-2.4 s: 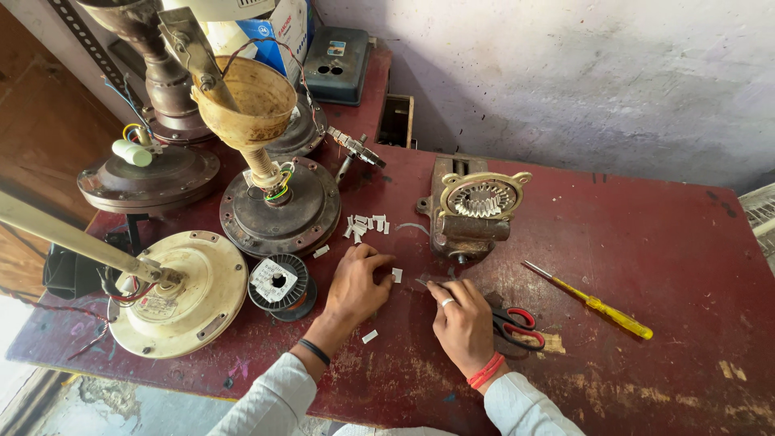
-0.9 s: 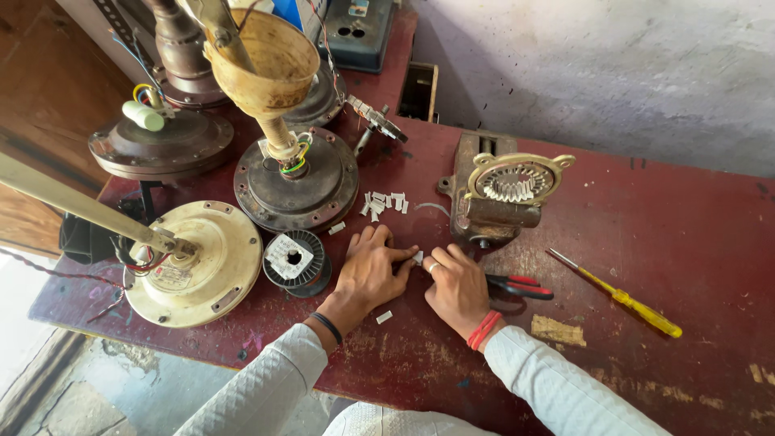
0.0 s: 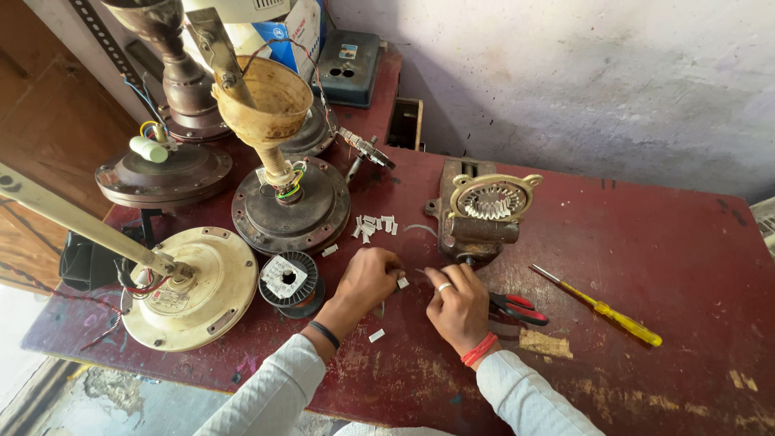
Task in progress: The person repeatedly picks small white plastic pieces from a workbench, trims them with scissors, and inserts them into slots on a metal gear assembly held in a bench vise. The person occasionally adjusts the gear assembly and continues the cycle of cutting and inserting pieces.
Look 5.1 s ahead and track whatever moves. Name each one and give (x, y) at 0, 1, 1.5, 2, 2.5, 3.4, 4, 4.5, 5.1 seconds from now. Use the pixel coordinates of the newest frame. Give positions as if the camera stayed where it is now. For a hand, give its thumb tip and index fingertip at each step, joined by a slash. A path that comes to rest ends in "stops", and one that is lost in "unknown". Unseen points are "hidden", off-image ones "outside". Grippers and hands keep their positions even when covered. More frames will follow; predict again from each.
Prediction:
red and black scissors: (489, 303) (473, 274) (476, 275) (541, 300) (558, 315) stops
small white plastic piece: (402, 282) (409, 279) (407, 277) (402, 278) (449, 271) (462, 251) (457, 261) (455, 248) (461, 250)
left hand: (399, 273)/(399, 270) (403, 282)/(403, 271) (405, 282)/(404, 269) (401, 283)/(400, 272) (445, 275)/(448, 265) (460, 246)/(450, 264) (460, 259)/(457, 275) (450, 250)/(456, 247) (453, 258)/(456, 250)
right hand: (444, 290)/(432, 269) (433, 292)/(423, 275) (433, 286)/(422, 274) (486, 297)/(473, 285) (455, 277)/(450, 273) (472, 250)/(460, 255) (466, 267)/(456, 269) (461, 259)/(461, 244) (467, 262)/(469, 253)

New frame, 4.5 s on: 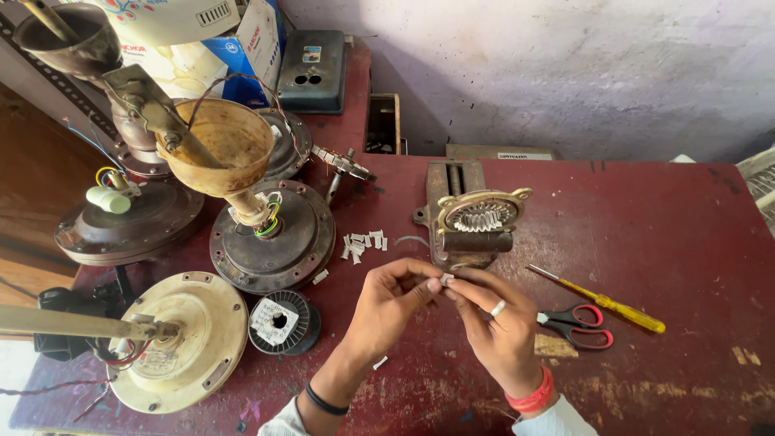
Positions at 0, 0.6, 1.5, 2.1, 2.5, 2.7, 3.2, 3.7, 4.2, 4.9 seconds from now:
small white plastic piece: (446, 280) (452, 285) (465, 282) (465, 281) (471, 240) (459, 228) stops
left hand: (440, 282)/(446, 276) (444, 294)/(447, 287) (458, 288)/(455, 249) (455, 287)/(463, 248) (436, 255)/(432, 229) (422, 265)/(420, 249) (405, 290)/(407, 278) stops
right hand: (453, 292)/(451, 277) (459, 297)/(460, 288) (470, 299)/(475, 267) (466, 296)/(467, 273) (475, 247)/(474, 241) (465, 236)/(464, 235) (459, 231)/(460, 232) (458, 230)/(467, 233) (453, 232)/(468, 230) (459, 232)/(461, 230)

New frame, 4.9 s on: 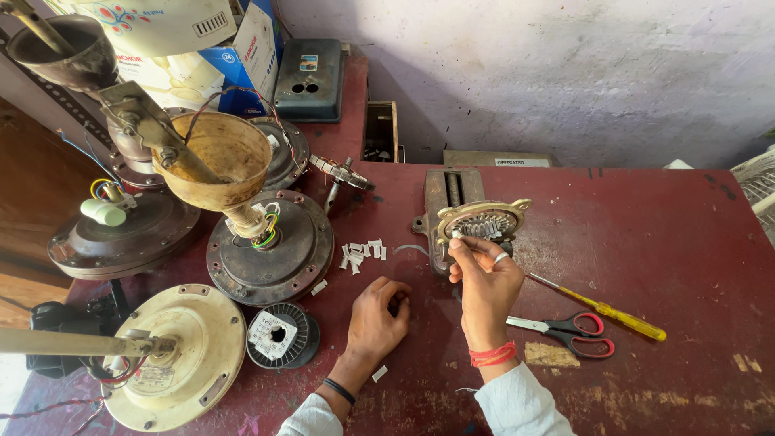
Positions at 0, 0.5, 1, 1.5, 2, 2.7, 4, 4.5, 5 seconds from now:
left hand: (403, 301)/(406, 292) (403, 301)/(406, 294) (411, 292)/(405, 268) (448, 240)/(441, 217) (452, 238)/(442, 215) (453, 242)/(447, 229) (453, 260)/(436, 227) (402, 236)/(405, 219) (324, 209)/(322, 210)
right hand: (457, 241)/(459, 239) (456, 238)/(460, 245) (489, 270)/(497, 267) (475, 243)/(496, 218) (481, 239)/(492, 216) (492, 247)/(497, 219) (488, 243)/(487, 226) (486, 242)/(485, 226) (426, 298)/(427, 298)

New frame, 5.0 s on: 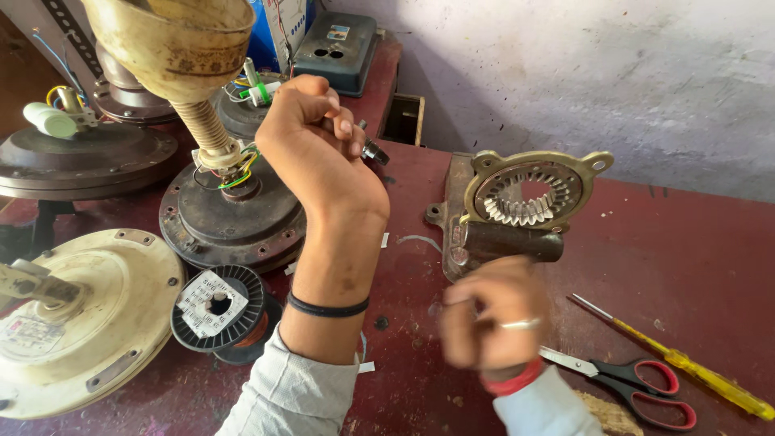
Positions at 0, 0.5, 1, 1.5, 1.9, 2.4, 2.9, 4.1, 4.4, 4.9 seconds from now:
red and black scissors: (602, 373) (602, 373) (602, 373) (602, 373) (602, 373) (602, 373) (602, 373) (602, 373) (602, 373) (615, 361)
small white plastic piece: (366, 367) (363, 353) (537, 135) (536, 112) (545, 86) (609, 54) (600, 96) (433, 21) outside (385, 273)
left hand: (316, 100)/(312, 99) (385, 97)/(369, 96) (497, 156)/(515, 139) (512, 134)/(524, 119) (504, 114)/(507, 102) (530, 133)/(534, 129) (531, 128)/(530, 123) (434, 96)/(428, 94) (447, 87)/(442, 91) (393, 290)/(392, 284)
right hand: (453, 281)/(455, 278) (362, 354)/(369, 349) (535, 160)/(544, 171) (524, 141)/(515, 148) (529, 133)/(526, 126) (556, 124)/(556, 125) (558, 131)/(558, 127) (393, 247)/(395, 233) (517, 334)/(514, 318) (526, 322)/(526, 297)

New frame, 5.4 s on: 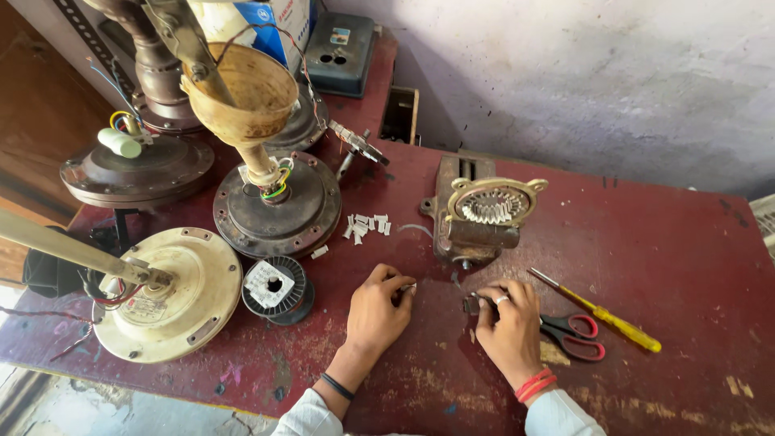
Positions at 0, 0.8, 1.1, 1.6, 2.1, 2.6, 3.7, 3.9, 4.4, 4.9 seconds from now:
red and black scissors: (545, 325) (519, 343) (497, 310) (487, 304) (486, 322) (491, 330) (495, 331) (491, 324) (494, 329) (493, 305)
left hand: (410, 291)/(411, 281) (409, 292)/(411, 278) (409, 290)/(415, 283) (410, 292)/(400, 278) (416, 278)/(399, 255) (417, 280)/(407, 264) (414, 267)/(407, 256) (416, 267)/(408, 258) (416, 274)/(407, 265) (394, 294)/(397, 283)
right hand: (483, 302)/(482, 294) (456, 297)/(453, 289) (440, 304)/(434, 292) (438, 306)/(423, 287) (439, 311)/(422, 290) (438, 312)/(423, 293) (439, 309)/(426, 287) (436, 307)/(422, 285) (437, 316)/(423, 294) (429, 300)/(429, 292)

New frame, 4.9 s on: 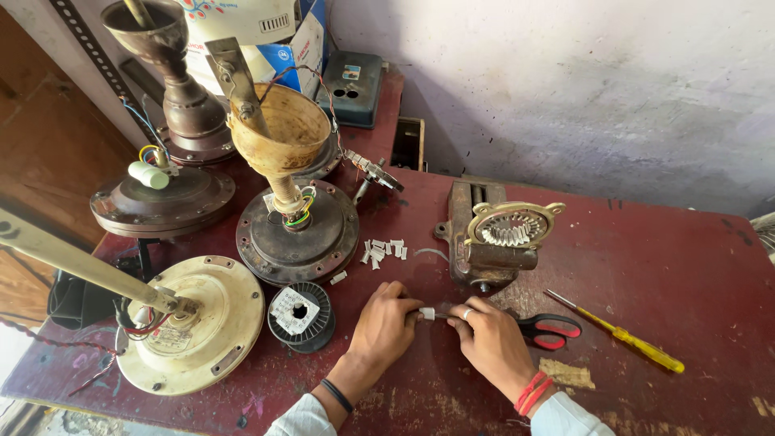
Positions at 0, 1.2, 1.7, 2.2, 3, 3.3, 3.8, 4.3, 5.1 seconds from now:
red and black scissors: (517, 325) (511, 359) (512, 357) (511, 355) (515, 361) (515, 364) (523, 367) (525, 362) (499, 299)
left hand: (418, 315)/(420, 304) (421, 353)/(426, 313) (422, 356)/(427, 313) (422, 353)/(427, 312) (421, 352)/(428, 315) (422, 356)/(426, 318) (427, 336)/(415, 315) (422, 313)/(427, 305) (425, 298)/(401, 284)
right hand: (453, 321)/(452, 312) (452, 338)/(448, 326) (452, 325)/(453, 321) (443, 327)/(450, 324) (447, 323)/(451, 320) (447, 317)/(452, 318) (449, 315)/(453, 315) (452, 319)/(456, 318) (444, 309)/(432, 298)

